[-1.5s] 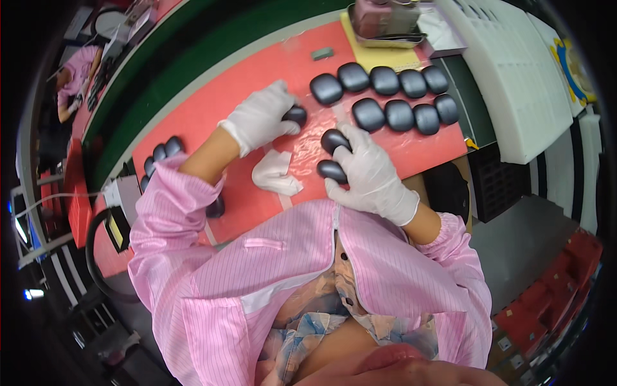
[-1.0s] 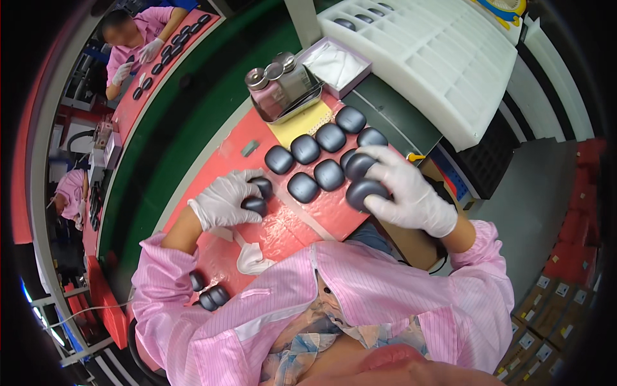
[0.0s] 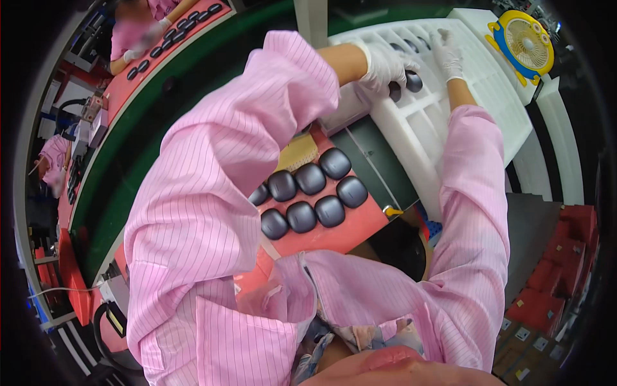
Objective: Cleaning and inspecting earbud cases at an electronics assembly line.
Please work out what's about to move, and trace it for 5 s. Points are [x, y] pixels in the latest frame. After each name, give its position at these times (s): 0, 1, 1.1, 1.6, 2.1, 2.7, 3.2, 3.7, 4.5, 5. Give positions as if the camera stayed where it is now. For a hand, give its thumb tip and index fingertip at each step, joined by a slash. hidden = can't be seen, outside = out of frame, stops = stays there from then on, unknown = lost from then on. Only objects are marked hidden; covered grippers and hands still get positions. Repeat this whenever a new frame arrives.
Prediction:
pair of dark gray earbud cases: [287, 220] [294, 230] [296, 230] [285, 235] [257, 190] [224, 252] [385, 98] [436, 77] [428, 80] [428, 80]
pair of dark gray earbud cases: [340, 202] [328, 222] [327, 228] [462, 34] hidden hidden hidden hidden hidden hidden
pair of dark gray earbud cases: [323, 171] [323, 171] [323, 171] [323, 171] [323, 171] [321, 176] [411, 154] [472, 27] hidden hidden
left hand: [378, 84]/[405, 82] [280, 252]/[291, 231] [283, 246]/[294, 226] [269, 258]/[281, 239] [246, 223]/[265, 188] [235, 285]/[233, 252] [357, 129]/[387, 108] [428, 95]/[422, 83] [246, 73]/[232, 36] [272, 209]/[261, 175]
right hand: [424, 32]/[434, 29] [322, 234]/[329, 212] [323, 240]/[328, 218] [451, 36]/[465, 32] [441, 23]/[439, 15] [332, 182]/[329, 162] [412, 177]/[418, 148] [463, 30]/[476, 27] [333, 148]/[328, 144] [293, 202]/[291, 178]

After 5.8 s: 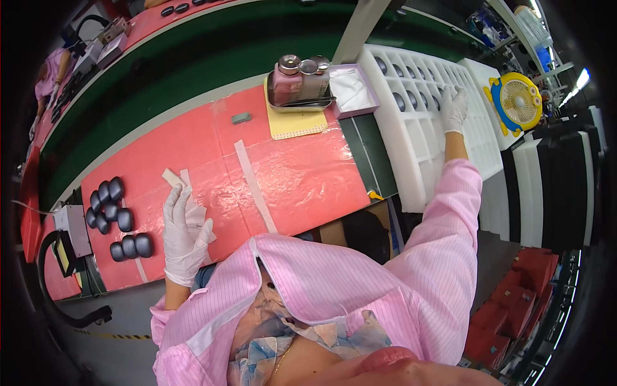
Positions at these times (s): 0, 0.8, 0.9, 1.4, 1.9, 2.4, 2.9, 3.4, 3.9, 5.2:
dark gray earbud case with hinged lid: hidden hidden hidden hidden [131, 74] [136, 168] [174, 219] [190, 235] [155, 294] [137, 284]
white cleaning cloth: [197, 218] [197, 218] [197, 218] [195, 162] [198, 157] [208, 185] [193, 195] [184, 206] [213, 173] [303, 56]
left hand: [207, 222]/[189, 188] [174, 250]/[159, 219] [143, 248]/[133, 220] [120, 93]/[110, 87] [134, 76]/[126, 73] [123, 174]/[141, 158] [182, 233]/[180, 212] [197, 254]/[190, 225] [139, 291]/[169, 275] [110, 282]/[133, 256]
right hand: [441, 90]/[449, 89] [385, 117]/[377, 92] [310, 143]/[296, 122] [200, 175]/[193, 173] [206, 163]/[198, 158] [209, 184]/[204, 174] [192, 231]/[178, 212] [188, 229]/[184, 217] [217, 179]/[212, 169] [305, 58]/[308, 50]

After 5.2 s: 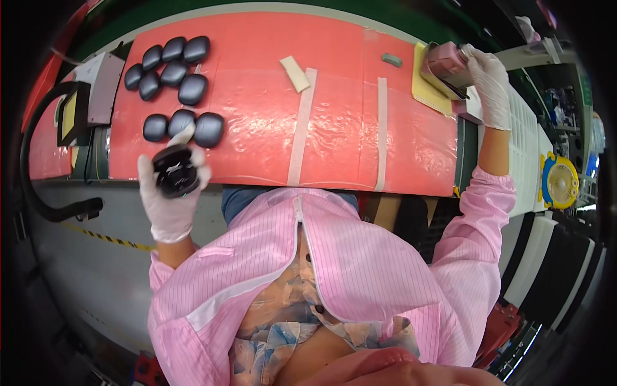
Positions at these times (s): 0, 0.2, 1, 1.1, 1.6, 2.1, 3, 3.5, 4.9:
dark gray earbud case with hinged lid: [175, 172] [247, 123] [269, 139] [273, 141] [284, 141] [292, 143] stops
white cleaning cloth: [469, 52] [480, 59] [291, 146] [280, 163] [318, 142] [300, 154] [354, 132] stops
small green and gray eraser: [391, 60] [391, 60] [391, 60] [391, 60] [391, 60] [391, 60] [396, 60] [328, 133] [317, 148]
left hand: [133, 155]/[189, 131] [199, 91]/[271, 89] [240, 103]/[285, 114] [244, 105]/[286, 119] [259, 105]/[303, 124] [274, 114]/[304, 132] [274, 106]/[313, 125] [272, 106]/[310, 124] [275, 106]/[307, 129]
right hand: [473, 57]/[473, 51] [479, 58]/[477, 54] [311, 152]/[290, 150] [305, 156]/[287, 153] [333, 146]/[324, 138] [317, 159]/[305, 155] [391, 59]/[393, 50] [332, 139]/[327, 121] [324, 155]/[318, 144]

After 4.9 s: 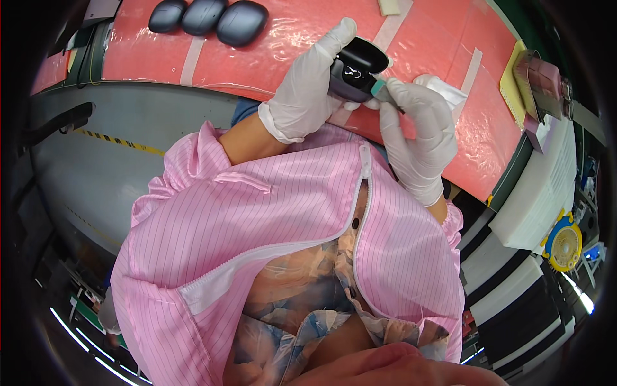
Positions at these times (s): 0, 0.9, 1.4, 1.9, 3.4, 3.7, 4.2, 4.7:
dark gray earbud case with hinged lid: [356, 70] [354, 68] [327, 69] [330, 66] [338, 71] stops
small green and gray eraser: [384, 93] [484, 52] [473, 54] stops
flat beige rubber strip: [389, 6] [389, 6] outside [358, 87] [375, 96] [384, 85] [358, 93] [366, 89]
left hand: [343, 19]/[374, 64] [338, 17]/[383, 62] [304, 21]/[358, 56] [308, 21]/[355, 57] [318, 19]/[360, 66] [325, 19]/[363, 66] [327, 22]/[364, 71] [323, 20]/[362, 72]
right hand: [384, 103]/[387, 89] [476, 58]/[479, 43] outside [365, 98]/[356, 87] [374, 102]/[368, 92] [387, 90]/[387, 79] [362, 101]/[356, 90] [359, 104]/[358, 95]

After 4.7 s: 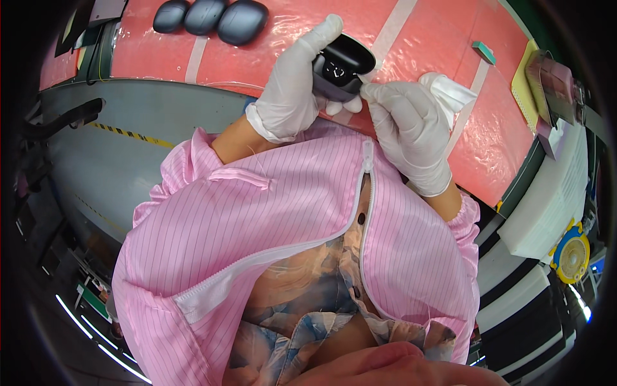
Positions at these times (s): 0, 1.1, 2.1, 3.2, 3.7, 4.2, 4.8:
dark gray earbud case with hinged lid: [341, 69] [339, 67] [342, 65] [286, 72] [111, 90] [148, 92] [259, 87]
white cleaning cloth: [448, 93] [448, 93] [448, 93] [448, 93] [441, 81] [421, 56] [343, 76]
flat beige rubber strip: [366, 86] [364, 83] [339, 82] [435, 23] stops
left hand: [323, 16]/[365, 69] [323, 14]/[365, 63] [333, 17]/[365, 64] [261, 24]/[324, 69] [110, 100]/[114, 82] [116, 90]/[151, 62] [210, 37]/[289, 45]
right hand: [362, 102]/[360, 92] [366, 97]/[361, 85] [356, 102]/[346, 87] [443, 79]/[452, 57] [442, 93]/[438, 78] [410, 71]/[406, 54] [351, 94]/[329, 85]

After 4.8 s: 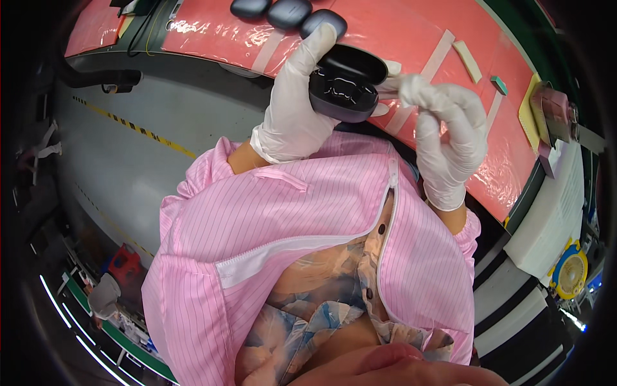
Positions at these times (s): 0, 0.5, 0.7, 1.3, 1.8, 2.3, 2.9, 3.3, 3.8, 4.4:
dark gray earbud case with hinged lid: [346, 83] [361, 81] [363, 87] [369, 82] [375, 92] [371, 96] [362, 77] [368, 82] [364, 87] [373, 101]
white cleaning cloth: [413, 90] [373, 106] [399, 94] [409, 93] [415, 94] [408, 105] [429, 102] [373, 106] [418, 102] [412, 105]
left hand: [320, 28]/[373, 57] [337, 29]/[383, 57] [339, 34]/[383, 65] [349, 30]/[396, 70] [347, 33]/[406, 73] [329, 38]/[404, 69] [322, 27]/[386, 57] [347, 45]/[379, 70] [346, 42]/[394, 81] [366, 99]/[398, 72]
right hand: [417, 105]/[411, 93] [392, 114]/[378, 102] [406, 106]/[398, 94] [423, 108]/[421, 98] [424, 109]/[423, 100] [415, 115]/[413, 103] [432, 113]/[436, 99] [378, 116]/[376, 109] [412, 117]/[415, 106] [416, 120]/[411, 110]

